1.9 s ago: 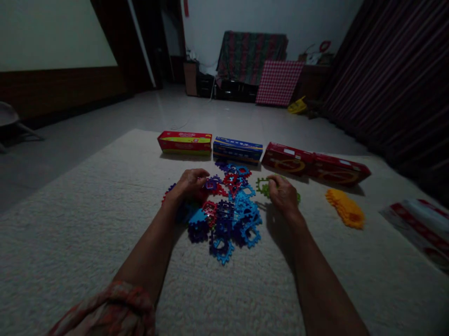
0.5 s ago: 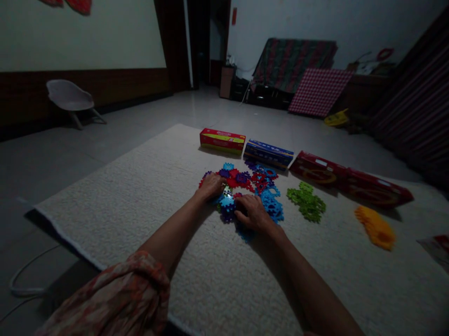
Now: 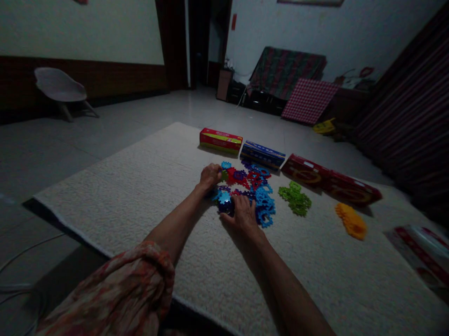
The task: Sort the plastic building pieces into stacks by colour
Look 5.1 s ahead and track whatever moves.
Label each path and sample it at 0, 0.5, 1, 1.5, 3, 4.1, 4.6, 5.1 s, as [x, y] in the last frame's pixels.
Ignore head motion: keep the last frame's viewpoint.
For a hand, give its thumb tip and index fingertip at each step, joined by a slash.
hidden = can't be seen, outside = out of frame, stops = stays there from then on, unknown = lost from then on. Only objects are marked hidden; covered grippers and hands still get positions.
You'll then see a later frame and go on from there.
small green toothed piece: [224, 175] [218, 174] [217, 178] [219, 177] [311, 207] hidden hidden hidden
green toothed frame piece: hidden hidden hidden hidden hidden [242, 204] [232, 192] [251, 201]
left hand: [218, 174]/[221, 173] [211, 174]/[213, 172] [211, 175]/[215, 173] [213, 175]/[217, 172] [248, 203]/[253, 198] [238, 208]/[239, 205] [231, 195]/[229, 195] [245, 204]/[245, 202]
right hand: [223, 212]/[229, 198] [236, 193]/[237, 189] [223, 203]/[222, 198] [223, 198]/[218, 193] [311, 204]/[313, 203] [254, 217]/[252, 214] [273, 211]/[277, 204] [264, 211]/[262, 202]

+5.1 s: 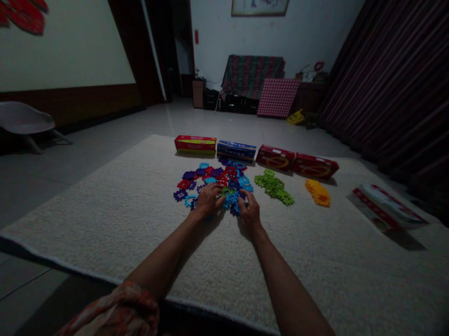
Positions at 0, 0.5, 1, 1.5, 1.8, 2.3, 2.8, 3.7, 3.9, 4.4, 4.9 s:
pile of green building pieces: [274, 187] [274, 187] [273, 186] [270, 184] [270, 184] [278, 190] [275, 192] [278, 196] [278, 196] [278, 196] [272, 195]
green toothed frame piece: [227, 192] [267, 188] hidden hidden hidden hidden hidden hidden hidden hidden hidden
green square lattice piece: hidden hidden [269, 173] [269, 173] [269, 173] [269, 173] [269, 173] [269, 173] [274, 174] [290, 178] [290, 178]
left hand: [223, 197]/[223, 195] [245, 192]/[246, 189] [241, 183]/[238, 183] [250, 206]/[250, 199] [252, 193]/[256, 190] [272, 179]/[269, 178] [269, 183]/[268, 179] [265, 178]/[267, 178] [266, 179]/[267, 178] [264, 179]/[267, 178] [261, 180]/[266, 178]
right hand: [239, 198]/[238, 191] [268, 189]/[268, 187] [282, 190]/[283, 185] [276, 190]/[277, 187] [280, 190]/[280, 185] [283, 189]/[286, 184] [280, 190]/[279, 187] [270, 177]/[269, 171] unknown

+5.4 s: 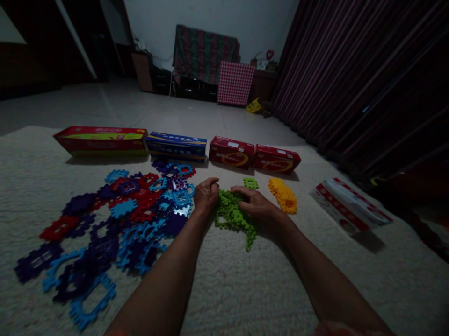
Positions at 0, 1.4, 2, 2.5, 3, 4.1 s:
green square toothed piece: hidden hidden hidden [230, 200] [252, 200] [251, 180]
green triangle piece: [250, 238] [260, 245] stops
left hand: [214, 186]/[219, 181] [207, 179]/[213, 173] stops
right hand: [242, 205]/[229, 193] [257, 187]/[247, 175] [247, 195]/[238, 187] [229, 204]/[224, 201] [255, 194]/[249, 199] [258, 187]/[250, 177]

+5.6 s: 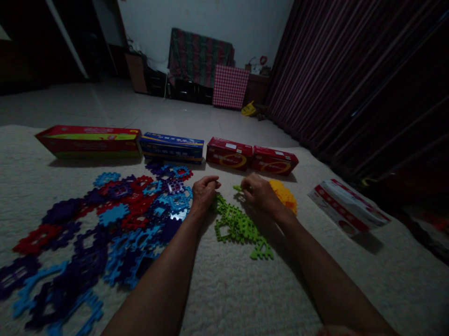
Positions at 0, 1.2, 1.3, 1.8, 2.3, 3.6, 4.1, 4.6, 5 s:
green square toothed piece: [240, 190] [246, 188] [250, 185] [249, 182] [251, 182] [251, 182] [251, 182] hidden hidden
green square toothed piece: hidden hidden hidden hidden [222, 205] [228, 198] [230, 195] [249, 183] [251, 181]
left hand: [215, 184]/[219, 179] [215, 183]/[218, 179] [215, 183]/[218, 178] [215, 184]/[218, 178] [211, 181]/[212, 175] [206, 180]/[206, 174] stops
right hand: [246, 187]/[243, 188] [244, 200]/[244, 194] [251, 192]/[247, 186] [256, 188]/[248, 179] [233, 201]/[224, 194] [229, 203]/[223, 192] [231, 200]/[227, 191] [256, 189]/[247, 174] [234, 198]/[225, 192]

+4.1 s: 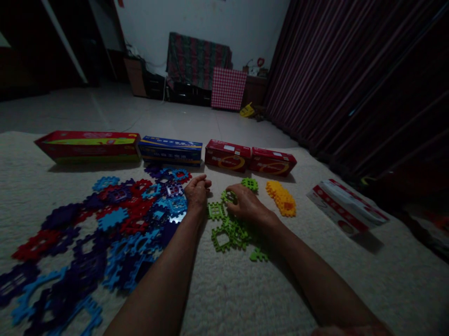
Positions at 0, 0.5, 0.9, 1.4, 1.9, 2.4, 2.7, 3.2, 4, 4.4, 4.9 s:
green square toothed piece: [229, 197] [248, 184] [249, 182] [249, 182] [249, 182] [249, 182] hidden hidden hidden hidden hidden
green square window piece: [216, 211] [216, 211] [216, 211] [214, 211] [224, 200] [225, 199] [248, 181] stops
green toothed piece: hidden hidden hidden hidden hidden hidden hidden hidden hidden [248, 226] [259, 199]
right hand: [230, 202]/[226, 192] [254, 190]/[245, 176] [233, 200]/[224, 194] [216, 219]/[210, 207] [228, 197]/[222, 193] [226, 207]/[223, 195] [249, 186]/[242, 176] [255, 190]/[246, 176] [240, 210]/[233, 204] [250, 241]/[241, 219] [255, 205]/[252, 188]

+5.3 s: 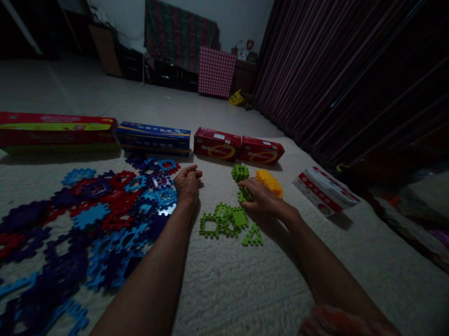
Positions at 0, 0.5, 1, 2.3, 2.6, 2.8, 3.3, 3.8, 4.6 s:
green toothed piece: [246, 194] [243, 194] [245, 176] stops
solid green square piece: [240, 218] [240, 218] [240, 218] [237, 218] [241, 212] [240, 202] [241, 201] [243, 183] [237, 201]
right hand: [245, 202]/[236, 186] [236, 196]/[242, 190] [241, 182]/[245, 168] [244, 226]/[229, 209] [245, 219]/[233, 207] [248, 201]/[241, 205] [245, 207]/[241, 194] [246, 192]/[238, 177] [251, 180]/[245, 172]

